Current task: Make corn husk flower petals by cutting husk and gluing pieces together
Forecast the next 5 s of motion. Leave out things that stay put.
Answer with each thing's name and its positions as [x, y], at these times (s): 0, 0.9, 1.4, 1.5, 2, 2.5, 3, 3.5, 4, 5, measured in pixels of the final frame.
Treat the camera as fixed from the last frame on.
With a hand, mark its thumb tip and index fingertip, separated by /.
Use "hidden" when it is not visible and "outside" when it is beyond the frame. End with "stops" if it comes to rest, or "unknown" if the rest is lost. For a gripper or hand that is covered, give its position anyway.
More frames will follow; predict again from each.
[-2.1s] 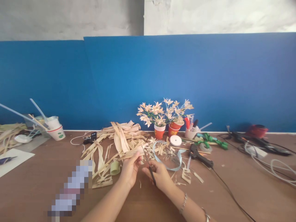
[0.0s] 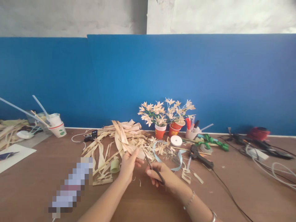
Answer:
black-handled scissors: [151, 168] [153, 167] [154, 169] [155, 169] [156, 171] [157, 174] [157, 175] [156, 176] [156, 177] [155, 174]
right hand: [146, 171]/[147, 174] [148, 172]/[151, 176] [150, 175]/[155, 180] [150, 175]/[156, 181] [153, 178]/[157, 182] [154, 183]/[158, 183] [155, 185]/[156, 186] [153, 187]/[155, 187] [152, 187]/[155, 187] [149, 183]/[155, 184]

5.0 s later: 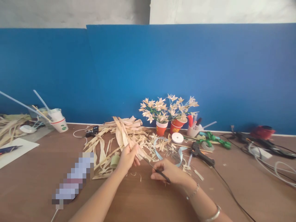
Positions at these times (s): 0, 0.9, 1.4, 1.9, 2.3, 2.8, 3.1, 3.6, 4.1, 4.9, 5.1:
left hand: [139, 144]/[138, 148] [140, 145]/[137, 148] [140, 145]/[137, 149] [140, 145]/[137, 150] [138, 145]/[136, 148] [140, 146]/[138, 150] [142, 147]/[139, 153] [143, 149]/[140, 154] [142, 149]/[140, 154] [141, 148]/[137, 152] [141, 148]/[136, 152]
right hand: [150, 179]/[156, 179] [149, 173]/[154, 175] [148, 174]/[154, 176] [147, 173]/[154, 175] [149, 175]/[153, 176] [155, 175]/[158, 178] stops

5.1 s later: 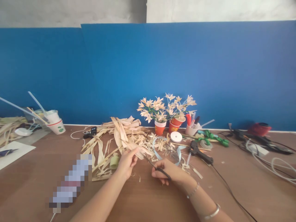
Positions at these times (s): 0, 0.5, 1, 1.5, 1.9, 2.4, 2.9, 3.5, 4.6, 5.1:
left hand: [139, 148]/[135, 153] [138, 148]/[134, 153] [140, 149]/[136, 152] [142, 150]/[136, 154] [142, 150]/[136, 153] [142, 149]/[137, 153] [141, 149]/[136, 153] [141, 148]/[136, 154] [143, 153]/[142, 153] [142, 150]/[140, 151]
right hand: [152, 175]/[155, 177] [155, 176]/[157, 178] [155, 177]/[157, 179] [153, 175]/[156, 178] [153, 176]/[156, 178] [153, 175]/[156, 178] [152, 174]/[155, 177] [148, 172]/[152, 175] stops

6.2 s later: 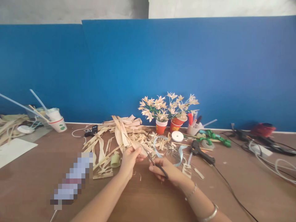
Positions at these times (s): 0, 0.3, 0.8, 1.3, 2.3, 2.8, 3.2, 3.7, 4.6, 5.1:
black-handled scissors: [154, 164] [154, 164] [154, 165] [155, 165] [156, 169] [156, 170] [155, 172] [155, 171] [155, 169] [155, 168]
left hand: [143, 148]/[141, 150] [143, 147]/[140, 151] [142, 146]/[140, 151] [141, 144]/[140, 151] [142, 147]/[140, 154] [141, 147]/[136, 158] [140, 145]/[139, 155] [139, 146]/[139, 154] [139, 144]/[140, 149] [140, 144]/[140, 148]
right hand: [149, 168]/[153, 173] [149, 168]/[153, 173] [149, 169]/[153, 173] [150, 169]/[153, 173] [152, 177]/[156, 178] [152, 176]/[156, 178] [151, 179]/[154, 180] [151, 179]/[154, 180] [150, 175]/[156, 178] [150, 175]/[156, 176]

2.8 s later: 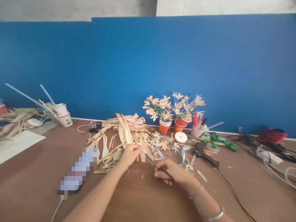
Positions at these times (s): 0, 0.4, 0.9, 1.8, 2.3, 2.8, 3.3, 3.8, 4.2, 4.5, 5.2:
small pale corn husk piece: [143, 151] [143, 150] [143, 150] [142, 147] [142, 146] [142, 145] [143, 146] [143, 146] [137, 143] [135, 142] [140, 145]
left hand: [144, 146]/[138, 156] [143, 144]/[141, 153] [142, 144]/[141, 152] [142, 142]/[143, 147] [143, 143]/[143, 147] [142, 143]/[141, 147] [142, 144]/[142, 148] [142, 144]/[142, 148] [140, 143]/[138, 146] [138, 141]/[137, 146] [144, 145]/[143, 149]
right hand: [154, 175]/[157, 177] [153, 177]/[156, 179] [153, 177]/[156, 179] [152, 174]/[158, 177] [152, 173]/[158, 175] [152, 170]/[158, 174] [151, 169]/[156, 172] [151, 170]/[156, 173] [155, 175]/[156, 175] [154, 175]/[156, 176] [151, 171]/[154, 174]

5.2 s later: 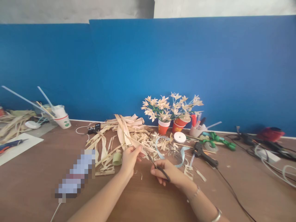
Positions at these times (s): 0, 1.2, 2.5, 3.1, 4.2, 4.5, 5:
right hand: [150, 172]/[153, 175] [151, 171]/[155, 175] [154, 180]/[156, 182] [153, 179]/[157, 182] [154, 178]/[156, 179] [153, 176]/[156, 178] [152, 176]/[156, 178]

